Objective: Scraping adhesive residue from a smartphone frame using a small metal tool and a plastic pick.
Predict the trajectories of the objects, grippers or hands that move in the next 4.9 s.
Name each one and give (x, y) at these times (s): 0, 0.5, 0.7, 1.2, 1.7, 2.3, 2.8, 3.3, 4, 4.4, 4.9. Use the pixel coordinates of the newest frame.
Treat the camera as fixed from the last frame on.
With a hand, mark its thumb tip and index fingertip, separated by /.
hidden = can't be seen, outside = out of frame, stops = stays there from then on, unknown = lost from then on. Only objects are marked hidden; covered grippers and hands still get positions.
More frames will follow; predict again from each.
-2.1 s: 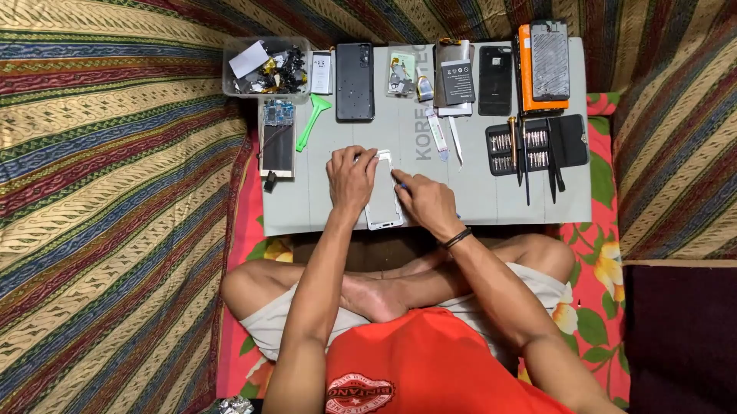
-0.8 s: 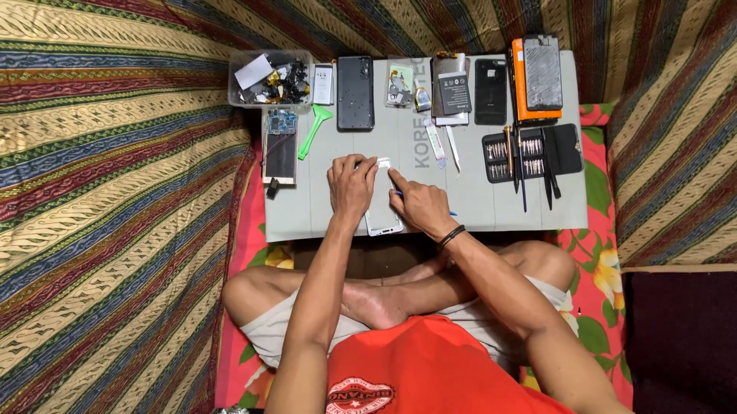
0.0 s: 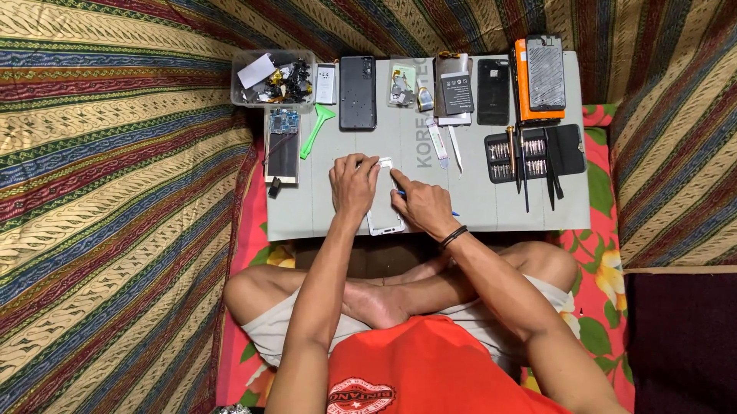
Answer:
blue-handled scraping tool: (426, 202) (426, 203) (426, 202) (426, 204) (426, 202) (427, 201) (427, 188) (432, 176) (420, 183) (422, 179) (434, 190)
left hand: (379, 167)/(378, 161) (378, 166)/(377, 160) (378, 166)/(377, 160) (379, 165)/(377, 160) (378, 166)/(377, 161) (378, 166)/(377, 161) (378, 166)/(376, 159) (359, 160)/(360, 153) (394, 180)/(388, 176) (361, 145)/(358, 154) (344, 143)/(332, 118)
right hand: (394, 192)/(395, 174) (394, 192)/(395, 174) (394, 192)/(394, 172) (395, 193)/(396, 174) (395, 192)/(396, 170) (395, 192)/(395, 170) (408, 184)/(414, 172) (415, 168)/(418, 180) (397, 175)/(399, 189) (398, 170)/(399, 180) (418, 162)/(411, 159)

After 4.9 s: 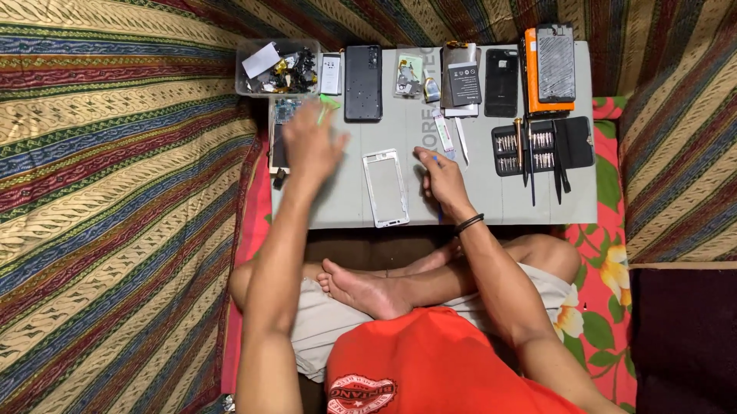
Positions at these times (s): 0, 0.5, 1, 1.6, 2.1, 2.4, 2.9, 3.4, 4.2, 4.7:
blue-handled scraping tool: (439, 184) (411, 182) (410, 182) (410, 179) (414, 177) (414, 166) hidden hidden hidden (414, 167)
left hand: (347, 135)/(335, 110) (379, 196)/(368, 151) stops
right hand: (422, 155)/(416, 152) (393, 182)/(397, 149) (395, 177)/(396, 152) (399, 178)/(403, 156) (396, 174)/(398, 153) (395, 174)/(401, 153) (394, 173)/(398, 153) (392, 174)/(397, 151) stops

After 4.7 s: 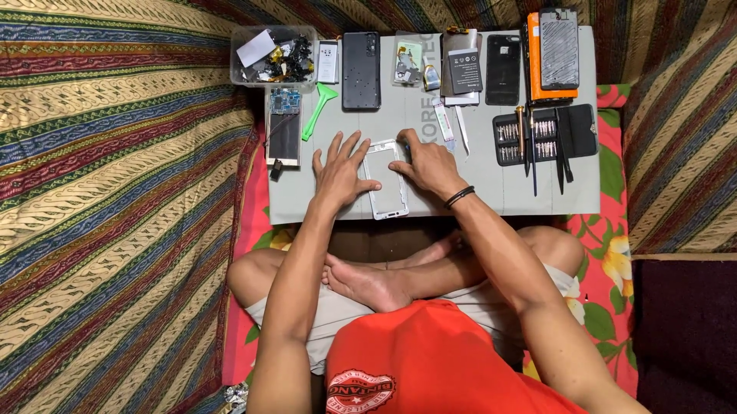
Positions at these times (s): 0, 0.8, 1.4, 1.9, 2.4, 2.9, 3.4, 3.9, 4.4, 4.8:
left hand: (382, 188)/(367, 143) (380, 176)/(359, 148) (357, 165)/(336, 145) (366, 156)/(343, 134) (362, 152)/(340, 131) (304, 60)/(304, 65) (310, 81)/(293, 45) (342, 142)/(339, 133) (339, 145)/(337, 141) (330, 135)/(330, 139)
right hand: (393, 164)/(402, 140) (400, 159)/(411, 148) (409, 157)/(414, 144) (407, 159)/(413, 143) stops

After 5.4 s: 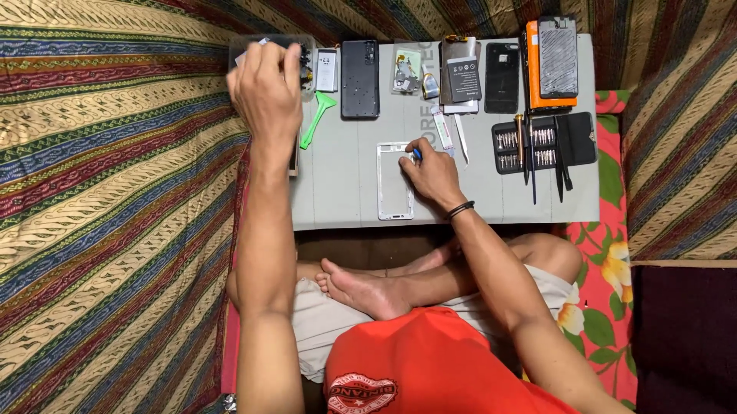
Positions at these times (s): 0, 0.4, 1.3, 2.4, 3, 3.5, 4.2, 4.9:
white smartphone frame: (395, 181) (396, 179) (390, 176) (389, 176) (389, 177) (371, 184) stops
blue-handled scraping tool: (421, 160) (426, 159) (467, 224) (471, 218) (461, 209) stops
left hand: (296, 44)/(287, 65) (399, 179)/(389, 151) (374, 171)/(378, 157) (375, 170)/(378, 159) (373, 173)/(379, 161) (357, 177)/(366, 165) stops
right hand: (404, 160)/(411, 153) (407, 156)/(413, 144) (419, 222)/(426, 191) (428, 210)/(434, 186) (419, 201)/(425, 175) (422, 197)/(421, 176) (429, 194)/(426, 178) (433, 197)/(429, 181)

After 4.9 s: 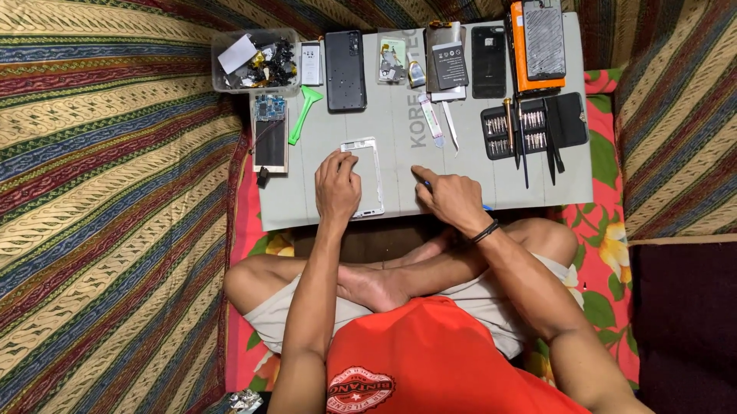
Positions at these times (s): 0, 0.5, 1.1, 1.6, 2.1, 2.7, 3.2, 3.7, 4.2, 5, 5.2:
blue-handled scraping tool: (455, 194) (450, 188) (439, 181) (437, 168) (436, 156) (441, 168) (435, 161) (438, 160) (438, 166) (437, 171) (432, 161)
right hand: (424, 187)/(419, 171) (415, 178)/(414, 157) (403, 169)/(401, 149) (404, 157)/(399, 139) (407, 149)/(397, 133) (410, 164)/(402, 147) (405, 152)/(395, 138) (412, 152)/(405, 143) (410, 159)/(401, 149) (405, 164)/(398, 148) (409, 158)/(402, 142)

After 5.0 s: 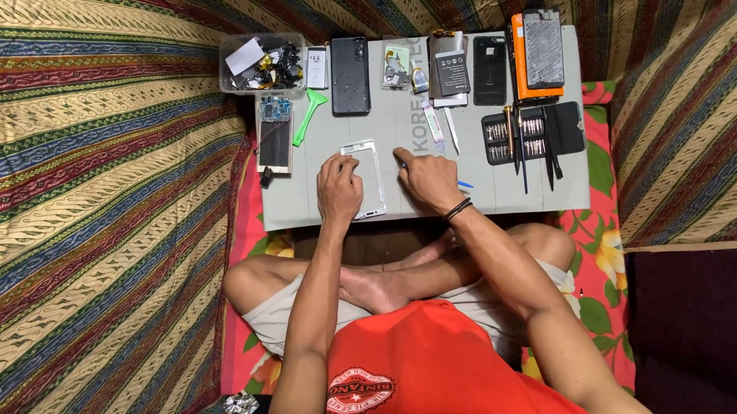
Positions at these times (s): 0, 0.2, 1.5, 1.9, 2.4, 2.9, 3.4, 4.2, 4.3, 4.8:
white smartphone frame: (363, 179) (363, 181) (363, 180) (361, 176) (358, 179) (371, 182) (372, 168) (371, 117) (370, 118) (388, 122)
blue-handled scraping tool: (438, 176) (433, 166) (478, 112) (409, 88) (406, 169) (403, 169) (411, 167) (412, 165) (414, 166) (461, 172)
left hand: (350, 174)/(358, 163) (350, 174)/(357, 163) (347, 173)/(354, 164) (347, 174)/(351, 164) (342, 172)/(346, 164) (355, 166)/(351, 148) (357, 148)/(357, 141) (339, 124)/(332, 115) (337, 124)/(329, 116) (355, 133)/(349, 126)
right hand: (407, 169)/(400, 152) (411, 162)/(404, 146) (487, 81)/(465, 104) (370, 59)/(398, 5) (390, 185)/(389, 174) (391, 181)/(397, 175) (394, 173)/(394, 175) (394, 175)/(394, 173) (394, 174)/(396, 172) (453, 142)/(442, 133)

